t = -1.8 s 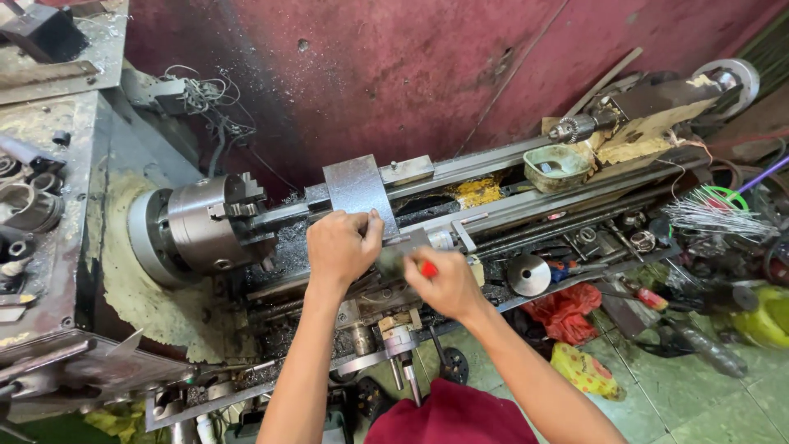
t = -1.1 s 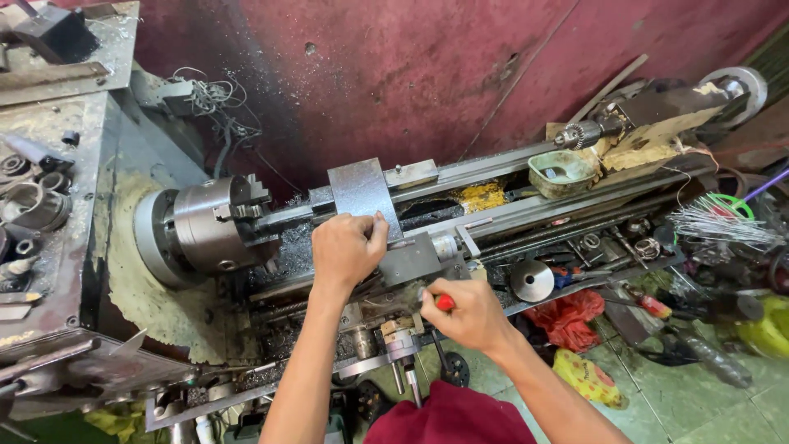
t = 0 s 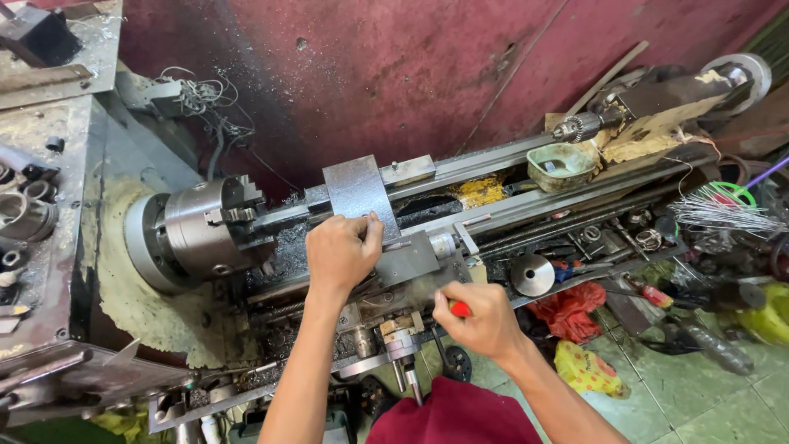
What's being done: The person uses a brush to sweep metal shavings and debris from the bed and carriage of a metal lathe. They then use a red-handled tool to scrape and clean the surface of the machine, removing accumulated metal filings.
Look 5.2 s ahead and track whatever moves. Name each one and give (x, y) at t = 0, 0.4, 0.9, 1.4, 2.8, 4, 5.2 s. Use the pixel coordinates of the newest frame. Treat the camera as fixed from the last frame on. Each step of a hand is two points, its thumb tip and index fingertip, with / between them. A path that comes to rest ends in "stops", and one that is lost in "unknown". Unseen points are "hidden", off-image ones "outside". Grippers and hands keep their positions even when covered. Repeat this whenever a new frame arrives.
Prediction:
red-handled brush: (443, 300) (407, 276) (403, 270) (404, 264) (433, 304) (434, 303) (422, 274)
right hand: (432, 295)/(436, 305) (404, 285)/(401, 282) (392, 274)/(395, 274) (396, 266)/(393, 267) (423, 309)/(442, 317) (429, 307)/(446, 325) (414, 277)/(417, 286)

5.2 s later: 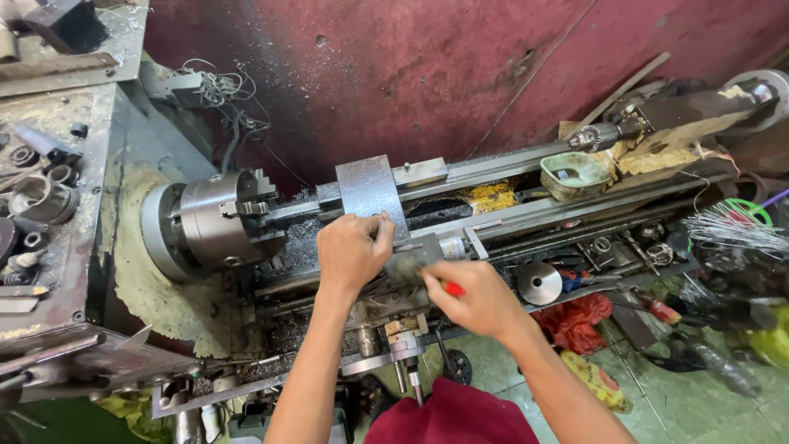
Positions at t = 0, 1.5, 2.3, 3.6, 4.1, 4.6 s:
red-handled brush: (432, 277) (457, 304) (437, 253) (466, 281) (464, 283) (419, 289)
right hand: (423, 280)/(426, 289) (448, 303)/(457, 315) (432, 257)/(426, 255) (455, 279)/(473, 298) (457, 276)/(475, 297) (412, 300)/(420, 306)

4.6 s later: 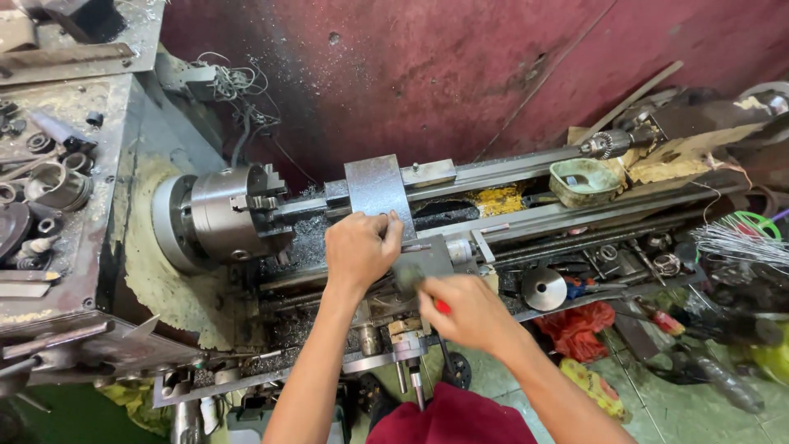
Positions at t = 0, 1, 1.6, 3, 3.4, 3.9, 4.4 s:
red-handled brush: (425, 290) (422, 267) (440, 278) (459, 311) (430, 289) (427, 277) (425, 266)
right hand: (418, 301)/(426, 308) (413, 267)/(406, 262) (434, 284)/(439, 295) (456, 313)/(450, 317) (430, 301)/(430, 305) (422, 286)/(415, 284) (417, 266)/(411, 264)

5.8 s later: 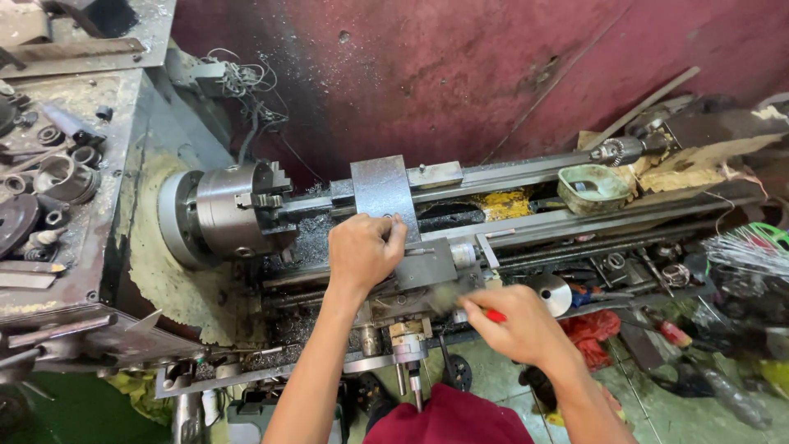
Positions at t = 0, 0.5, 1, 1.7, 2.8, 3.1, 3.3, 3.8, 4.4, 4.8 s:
red-handled brush: (471, 306) (469, 295) (463, 274) (486, 306) (480, 317) (446, 265) (446, 283) (430, 278) (434, 301) (399, 360)
left hand: (400, 222)/(388, 251) (400, 220)/(389, 248) (398, 221)/(388, 245) (398, 222)/(388, 247) (398, 223)/(388, 248) (398, 221)/(389, 246) (398, 221)/(389, 247) (399, 220)/(390, 246) (398, 218)/(386, 249) (384, 218)/(355, 246)
right hand: (467, 310)/(460, 310) (462, 295)/(469, 308) (460, 275)/(452, 280) (481, 304)/(485, 320) (477, 313)/(484, 330) (441, 265)/(432, 260) (440, 288)/(442, 297) (428, 283)/(423, 284) (430, 307)/(426, 304) (387, 382)/(390, 355)

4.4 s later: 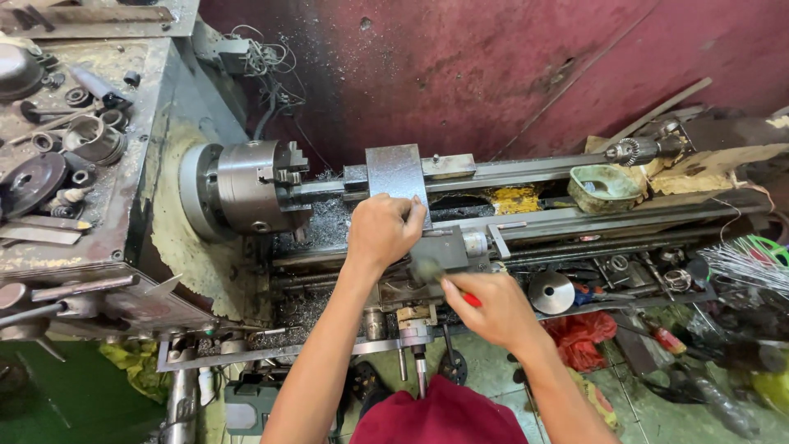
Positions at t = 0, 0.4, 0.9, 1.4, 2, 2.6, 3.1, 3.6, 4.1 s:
red-handled brush: (449, 284) (411, 339) (357, 327) (336, 258) (338, 258) (351, 272) (352, 275) (340, 261) (335, 263)
left hand: (418, 200)/(404, 231) (405, 198)/(375, 226) (274, 154)/(266, 171) (261, 150)/(255, 173) (260, 150)/(254, 172) (262, 150)/(250, 172) (263, 150)/(250, 173) (266, 152)/(257, 172) (265, 151)/(258, 173)
right hand: (445, 289)/(440, 286) (399, 358)/(401, 334) (353, 348)/(353, 321) (322, 277)/(330, 263) (330, 278)/(336, 267) (342, 300)/(344, 300) (333, 306)/(338, 297) (328, 285)/(339, 268) (323, 292)/(336, 272)

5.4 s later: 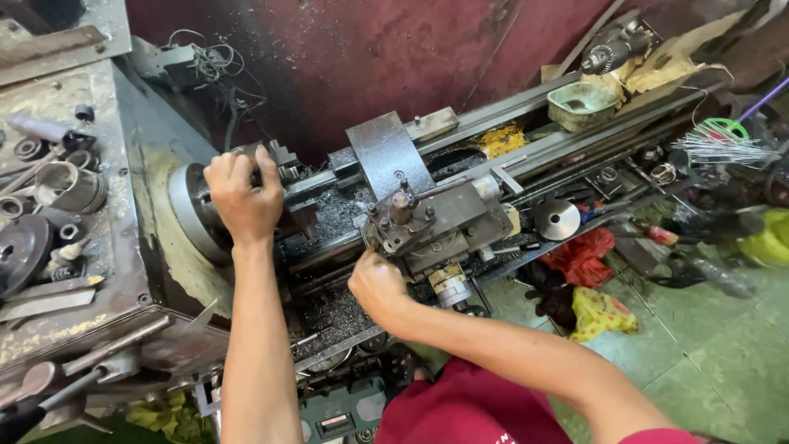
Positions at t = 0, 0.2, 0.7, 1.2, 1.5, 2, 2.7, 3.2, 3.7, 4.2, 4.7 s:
red-handled brush: (372, 250) (401, 297) (394, 282) (376, 256) (382, 287) (405, 308) (377, 277) (412, 312) (398, 288) (371, 246) (374, 280)
right hand: (363, 271)/(369, 248) (401, 329)/(404, 322) (387, 313)/(388, 305) (368, 288)/(371, 278) (392, 314)/(385, 300) (407, 336)/(402, 310) (387, 309)/(381, 283) (414, 337)/(410, 316) (396, 329)/(402, 335) (360, 266)/(364, 270) (363, 312)/(363, 304)

